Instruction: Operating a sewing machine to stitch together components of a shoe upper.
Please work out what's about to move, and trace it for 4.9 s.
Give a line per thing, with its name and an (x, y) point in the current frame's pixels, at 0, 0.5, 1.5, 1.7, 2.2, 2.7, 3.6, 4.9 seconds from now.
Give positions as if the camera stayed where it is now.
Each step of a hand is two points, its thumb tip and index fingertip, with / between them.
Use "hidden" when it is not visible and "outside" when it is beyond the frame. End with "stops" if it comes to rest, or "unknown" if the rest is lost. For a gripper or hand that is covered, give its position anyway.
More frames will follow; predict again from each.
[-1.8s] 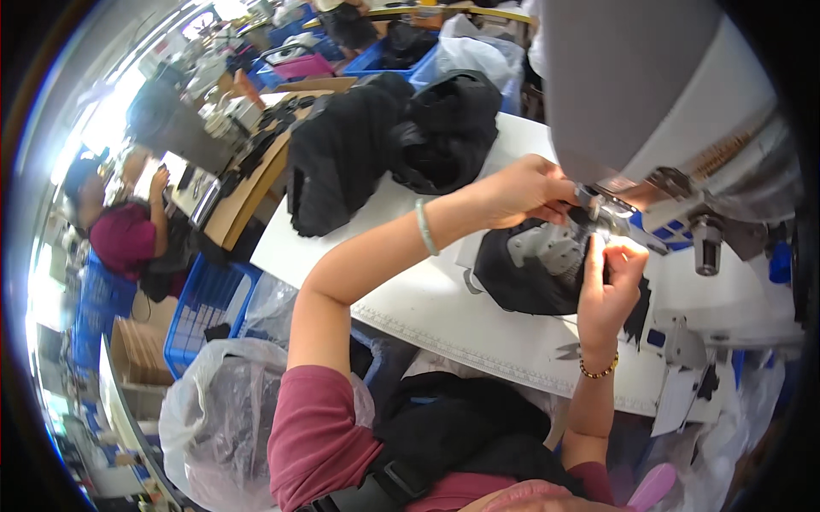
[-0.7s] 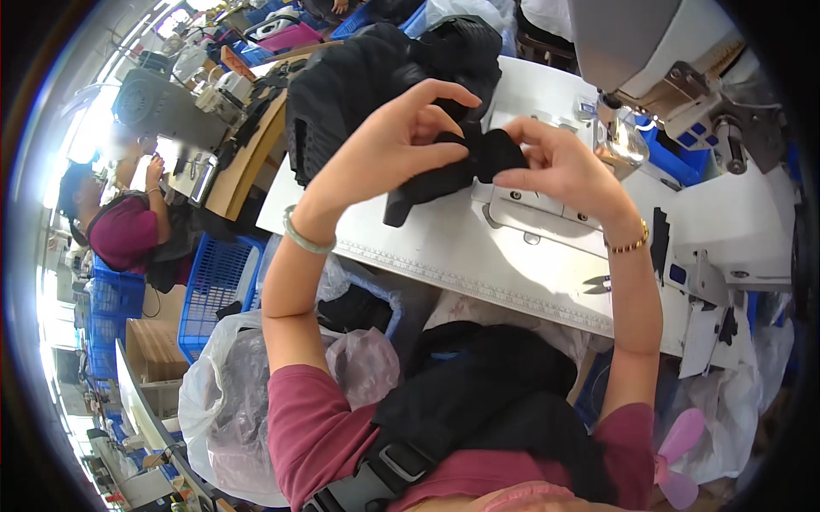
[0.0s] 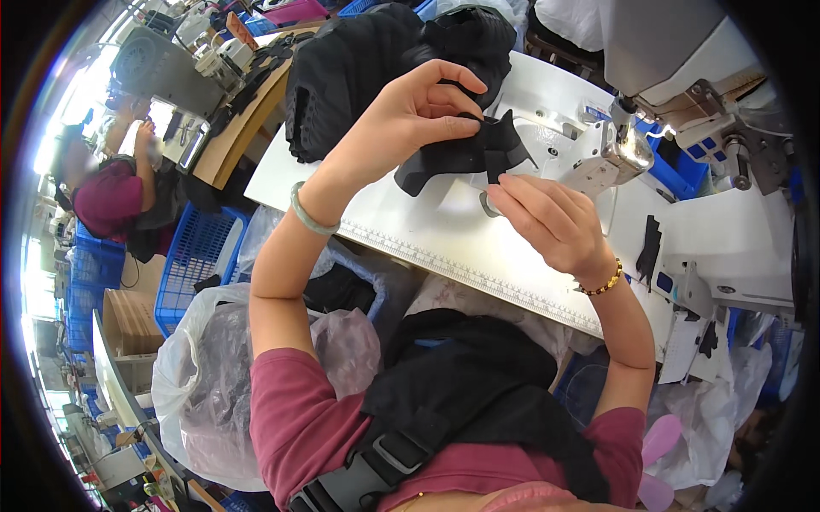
black shoe upper: (459, 156) (469, 169) (504, 306) (508, 308) (504, 313) (506, 307) (503, 319) (509, 305)
blue thread snips: (594, 281) (594, 281) (594, 281) (598, 284) (575, 274) (555, 264) hidden (551, 261)
black webbing strip: (495, 154) (500, 156) (537, 240) (531, 240) (527, 246) (524, 245) hidden (526, 251)
left hand: (469, 126)/(478, 89) (478, 144)/(487, 117) (520, 248)/(525, 235) (525, 252)/(539, 230) (527, 257)/(535, 248) (527, 256)/(533, 249) (528, 265)/(528, 257) (511, 260)/(527, 254)
right hand: (510, 206)/(503, 190) (517, 207)/(514, 180) (553, 260)/(565, 249) (600, 284)/(603, 263) (581, 284)/(586, 265) (557, 276)/(559, 258) stops

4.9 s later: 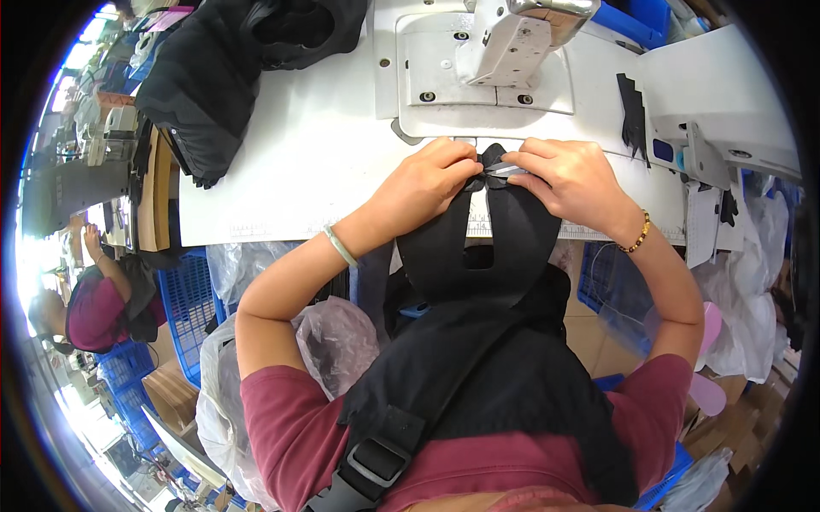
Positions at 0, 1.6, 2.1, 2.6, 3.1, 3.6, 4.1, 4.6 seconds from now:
black shoe upper: (479, 237) (481, 240) (463, 231) (370, 180) (477, 5) (477, 6) (517, 13) (506, 17)
blue thread snips: (509, 170) (542, 157) (630, 169) stops
black webbing strip: (477, 166) (465, 158) (463, 146) (267, 172) outside outside hidden hidden
left hand: (463, 183)/(478, 169) (449, 169)/(457, 160) (452, 152)/(449, 147) (246, 170)/(256, 143) outside outside outside outside
right hand: (519, 181)/(518, 164) (543, 166)/(546, 145) (483, 181)/(473, 202) (390, 245)/(332, 231) (509, 30)/(495, 44) (505, 23)/(495, 35) (537, 33)/(526, 38) (530, 37)/(522, 38)

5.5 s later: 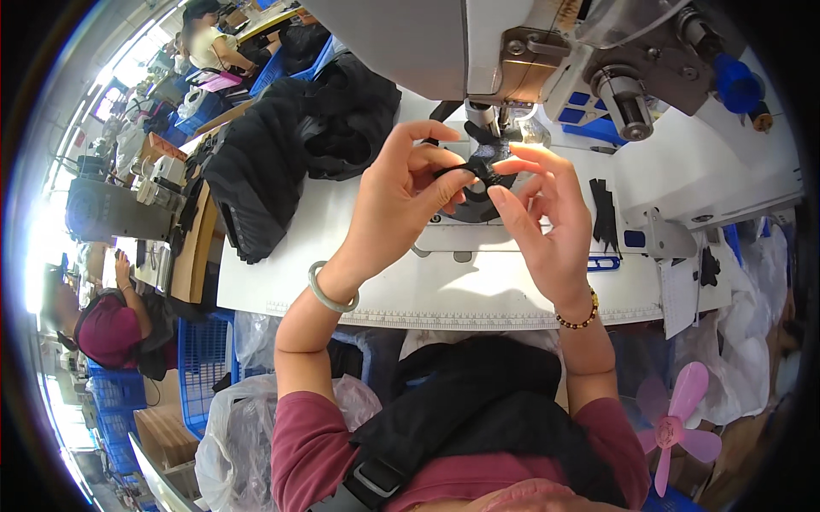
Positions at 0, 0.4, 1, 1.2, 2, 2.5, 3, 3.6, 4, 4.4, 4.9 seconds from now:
black shoe upper: (474, 192) (474, 192) (474, 192) (474, 192) (476, 180) (477, 178) (479, 178) (473, 174) (459, 181) (447, 192) (351, 271)
black webbing strip: (466, 170) (478, 173) (474, 156) (472, 146) (497, 162) (496, 161) (494, 163) (492, 153) (484, 153) (490, 146) (417, 157)
left hand: (464, 178)/(451, 136) (471, 182)/(465, 167) (458, 155)/(461, 161) (460, 140)/(463, 148) (486, 143)/(482, 158) (484, 145)/(475, 159) (486, 149)/(488, 151) (477, 133)/(482, 142) (470, 115)/(477, 126) (487, 118)/(485, 134) (360, 266)/(370, 241)
right hand: (495, 198)/(515, 162) (503, 181)/(528, 161) (523, 179)/(547, 171) (514, 167)/(527, 168) (507, 183)/(515, 159) (503, 185)/(507, 156) (503, 189)/(507, 161) (503, 175)/(509, 150) (508, 169)/(526, 167) (512, 169)/(529, 168) (404, 266)/(395, 223)

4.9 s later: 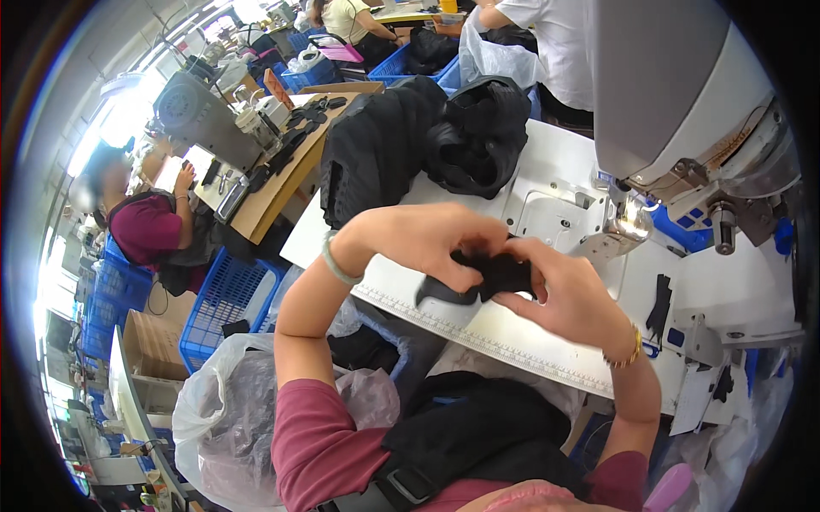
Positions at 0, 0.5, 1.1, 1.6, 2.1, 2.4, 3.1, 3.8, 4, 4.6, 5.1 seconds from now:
black shoe upper: (477, 275) (466, 218) (480, 243) (489, 253) (353, 212) (339, 217) (358, 178) stops
black webbing strip: (552, 203) (485, 190) (500, 242) hidden hidden hidden hidden hidden hidden hidden hidden
black shoe upper: hidden hidden hidden hidden hidden hidden (481, 127) (503, 123) (500, 122) (487, 117) (489, 124)
left hand: (475, 275)/(490, 257) (468, 203)/(480, 172) (482, 218)/(480, 193) (455, 226)/(443, 212) (317, 212)/(325, 193) (312, 195)/(317, 190) (312, 144)/(308, 130) (517, 113)/(499, 96) (507, 106)/(496, 91) (484, 117)/(460, 92) (484, 125)/(455, 101)
right hand: (512, 289)/(520, 250) (496, 206)/(498, 179) (515, 278)/(506, 274) (516, 264)/(523, 250) (373, 317)/(362, 304) (327, 292)/(326, 279) (347, 277)/(345, 263) (506, 316)/(494, 304) stops

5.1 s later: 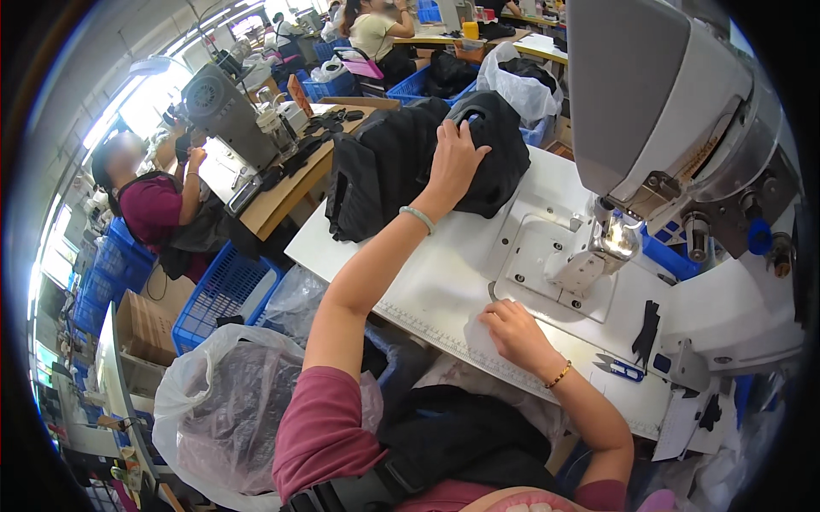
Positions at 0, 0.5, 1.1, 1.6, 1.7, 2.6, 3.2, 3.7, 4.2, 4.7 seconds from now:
black shoe upper: (493, 147) (489, 153) (492, 266) (550, 290) (548, 286) (576, 256) (572, 253) (568, 255) (559, 247) (559, 247)
black webbing strip: hidden hidden hidden hidden hidden hidden hidden hidden (646, 325) (593, 335)
left hand: (489, 149)/(464, 123) (483, 151)/(470, 146) (473, 249)/(495, 247) (553, 284)/(533, 295) (553, 272)/(533, 286) (598, 208)/(595, 219) (592, 209)/(594, 215) (561, 263)/(559, 256) (561, 317)/(566, 314) (598, 312)/(593, 316)
right hand: (494, 330)/(485, 321) (495, 330)/(485, 321) (503, 327)/(494, 321) (546, 327)/(539, 330) (551, 322)/(547, 331) (592, 266)/(589, 270) (586, 268)/(586, 266) (618, 334)/(621, 331) (641, 325)/(644, 328) (596, 340)/(593, 342)

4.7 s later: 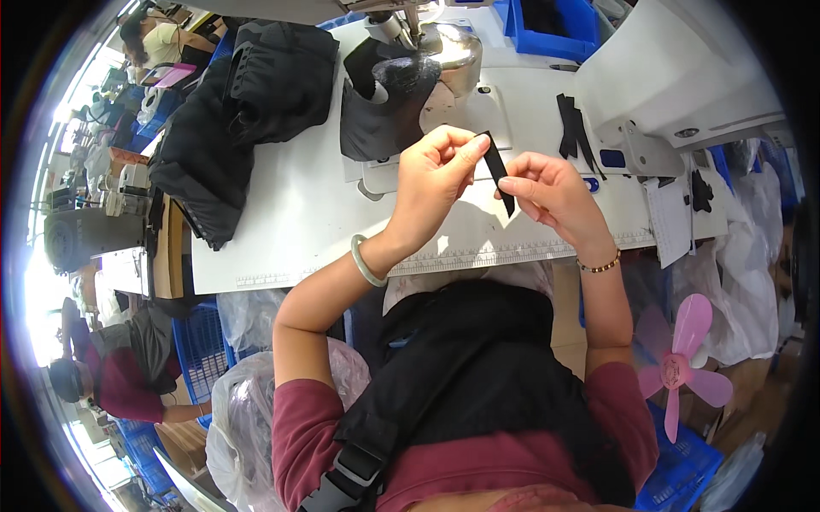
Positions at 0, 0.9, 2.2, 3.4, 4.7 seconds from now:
black shoe upper: (387, 102) (387, 102) (387, 102) (401, 121) (395, 128)
black webbing strip: (498, 173) (480, 171) (467, 173) (422, 81) (412, 81)
left hand: (485, 144)/(485, 151) (478, 184)/(482, 160) (452, 176)/(451, 176) (397, 68)/(402, 83) (405, 67)/(407, 78)
right hand: (507, 175)/(505, 179) (489, 175)/(490, 168) (478, 190)/(471, 160) (437, 103)/(443, 78) (429, 111)/(426, 77)

